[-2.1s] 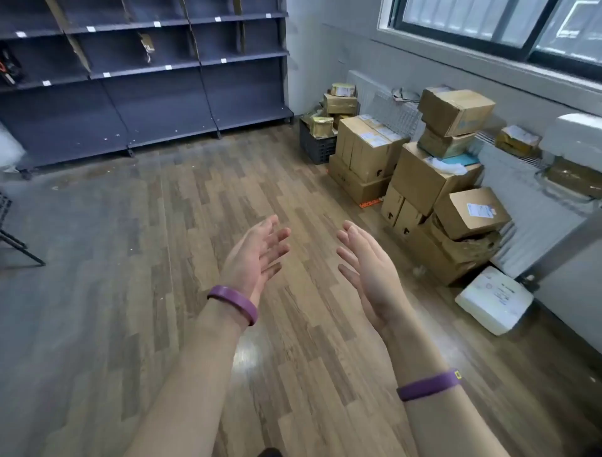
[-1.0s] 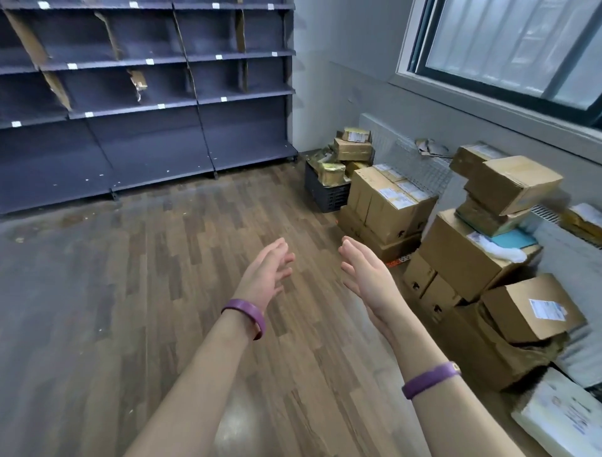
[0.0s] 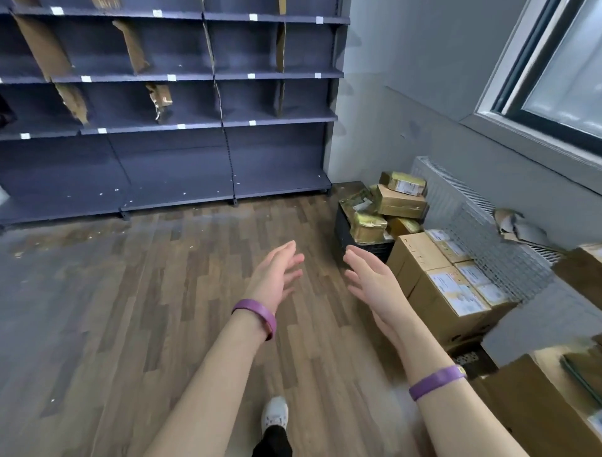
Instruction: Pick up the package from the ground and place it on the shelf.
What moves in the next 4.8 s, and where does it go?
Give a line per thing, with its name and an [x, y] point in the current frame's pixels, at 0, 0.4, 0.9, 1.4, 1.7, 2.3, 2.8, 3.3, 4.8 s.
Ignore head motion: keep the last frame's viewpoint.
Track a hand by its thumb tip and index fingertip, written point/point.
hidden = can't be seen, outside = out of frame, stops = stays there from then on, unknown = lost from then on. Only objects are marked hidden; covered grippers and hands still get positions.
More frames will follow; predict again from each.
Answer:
small yellow-taped parcel: [406, 184] [406, 184] [406, 184] [406, 184] [406, 184] [406, 184] [406, 185] [402, 220] [435, 149]
left hand: [293, 243]/[298, 241] [293, 154]/[298, 157] [318, 125]/[321, 129] [338, 96]/[338, 102] [341, 95]/[343, 98] [381, 98]/[384, 101] [414, 123]/[414, 126] [410, 168]/[410, 170] [425, 94]/[428, 111]
right hand: [349, 250]/[347, 242] [336, 161]/[339, 163] [347, 127]/[348, 131] [355, 102]/[356, 106] [361, 104]/[362, 107] [394, 106]/[397, 112] [419, 134]/[422, 141] [409, 172]/[411, 182] [426, 90]/[434, 93]

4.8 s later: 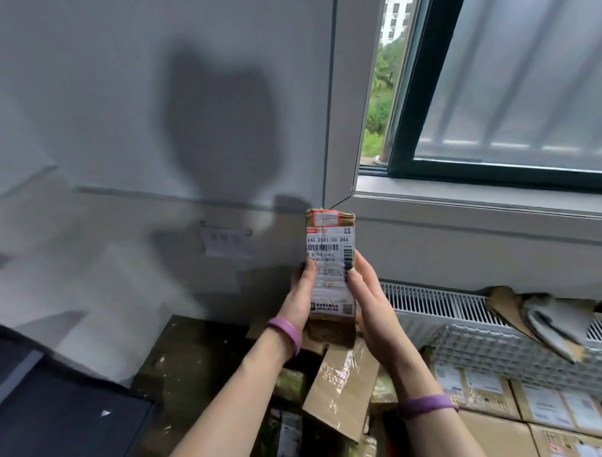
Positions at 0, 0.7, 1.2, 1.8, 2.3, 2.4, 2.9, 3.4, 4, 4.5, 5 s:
small yellow-taped parcel: [330, 277] [248, 281] outside outside hidden hidden hidden hidden hidden hidden hidden
left hand: [319, 261]/[322, 267] [212, 284]/[243, 281] outside unknown
right hand: [342, 270]/[342, 249] [252, 286]/[241, 264] outside unknown

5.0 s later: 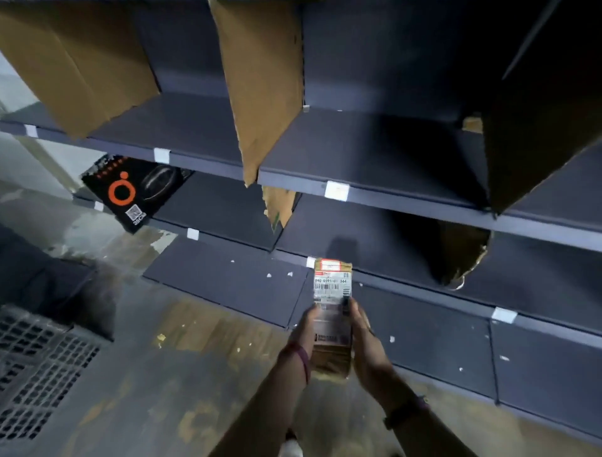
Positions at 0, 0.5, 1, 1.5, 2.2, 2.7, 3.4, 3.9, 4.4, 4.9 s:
small yellow-taped parcel: [332, 317] [340, 309] [356, 247] [365, 240] [367, 236] [361, 234] [361, 234] [361, 234] [361, 234] hidden
left hand: [315, 301]/[337, 324] [325, 291]/[334, 312] [355, 261]/[359, 248] [356, 248]/[361, 239] [360, 237]/[349, 226] [371, 313]/[357, 285] [524, 374]/[514, 335] outside outside/[587, 350] outside
right hand: [348, 301]/[334, 298] [353, 298]/[344, 304] [355, 251]/[357, 245] [352, 251]/[364, 241] [369, 244]/[390, 238] [385, 315]/[413, 288] [518, 376]/[561, 359] outside [598, 391]/outside outside

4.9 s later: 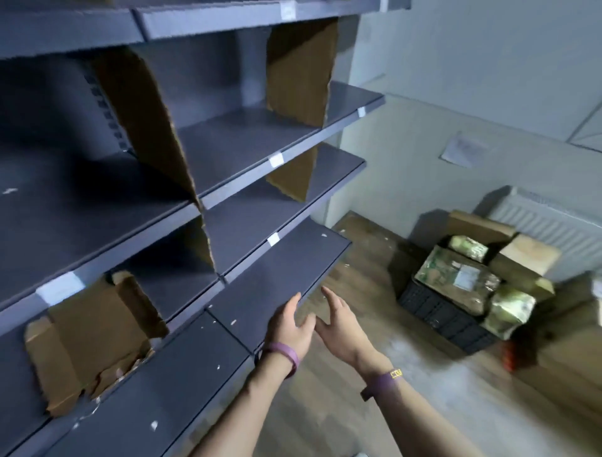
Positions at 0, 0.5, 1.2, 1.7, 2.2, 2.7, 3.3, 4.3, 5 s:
long brown cardboard box: [525, 261] [525, 261] [525, 261] [525, 261] [534, 263] [528, 273] [514, 215] [408, 196] [397, 198]
left hand: [312, 313]/[300, 290] [483, 271]/[469, 253] [534, 216]/[528, 210] [566, 219]/[556, 214] [552, 243]/[540, 239] [540, 258]/[530, 242] [537, 208]/[516, 193] [443, 176]/[423, 191] [443, 167]/[406, 191]
right hand: [313, 318]/[324, 287] [479, 274]/[491, 258] [535, 224]/[553, 222] [572, 230]/[584, 231] [567, 254]/[567, 258] [561, 260]/[565, 262] [568, 194]/[572, 200] [467, 167]/[462, 177] [452, 173]/[450, 177]

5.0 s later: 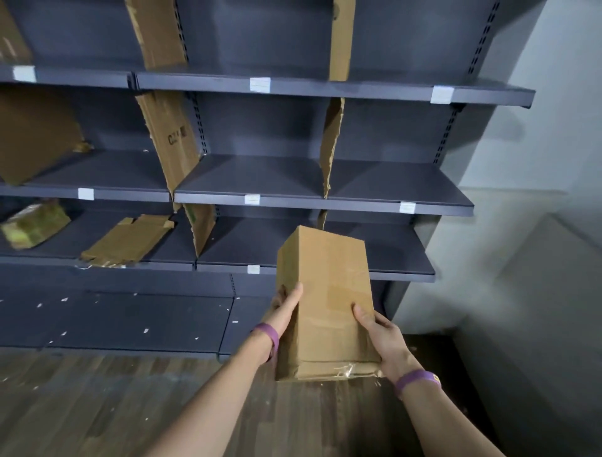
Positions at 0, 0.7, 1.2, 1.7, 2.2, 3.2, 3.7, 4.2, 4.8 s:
long brown cardboard box: [325, 303] [319, 307] [318, 286] [318, 266] [283, 252] [183, 279] [65, 292] outside outside
left hand: [303, 280]/[288, 286] [289, 305]/[276, 285] [310, 283]/[297, 265] [303, 270]/[295, 261] [273, 270]/[243, 242] [168, 287]/[151, 265] [32, 304]/[3, 288] outside outside
right hand: [353, 309]/[356, 315] [339, 308]/[343, 310] [328, 285]/[337, 289] [334, 281]/[336, 258] [294, 270]/[310, 249] [172, 281]/[184, 263] [47, 294]/[57, 271] outside outside

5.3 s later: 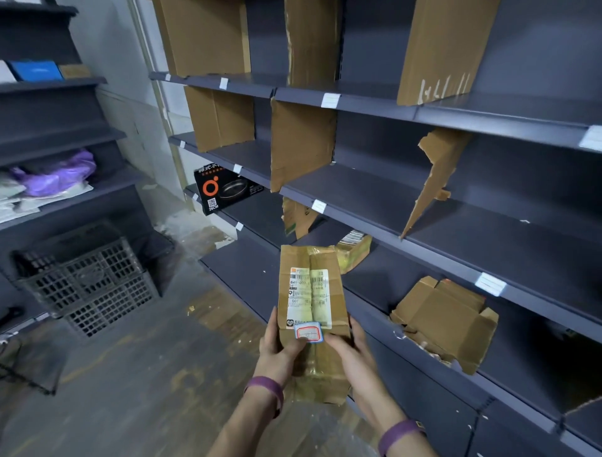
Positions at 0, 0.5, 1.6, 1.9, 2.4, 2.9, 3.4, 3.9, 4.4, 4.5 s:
long brown cardboard box: [313, 321] [233, 270] [126, 189] [105, 175] [112, 150] [135, 119] [159, 113] [179, 113] [191, 115] [191, 115]
left hand: [306, 341]/[279, 305] [223, 285]/[218, 263] [123, 201]/[109, 187] [102, 186]/[91, 173] [107, 155]/[100, 146] [130, 117]/[129, 111] [157, 105]/[158, 101] [175, 115]/[183, 105] [189, 113]/[193, 108] [187, 114]/[192, 109]
right hand: [323, 333]/[335, 309] [232, 279]/[244, 265] [128, 192]/[133, 181] [103, 177]/[112, 168] [110, 155]/[123, 148] [134, 124]/[144, 118] [161, 113]/[174, 108] [175, 116]/[189, 105] [187, 113]/[200, 106] [187, 113]/[201, 109]

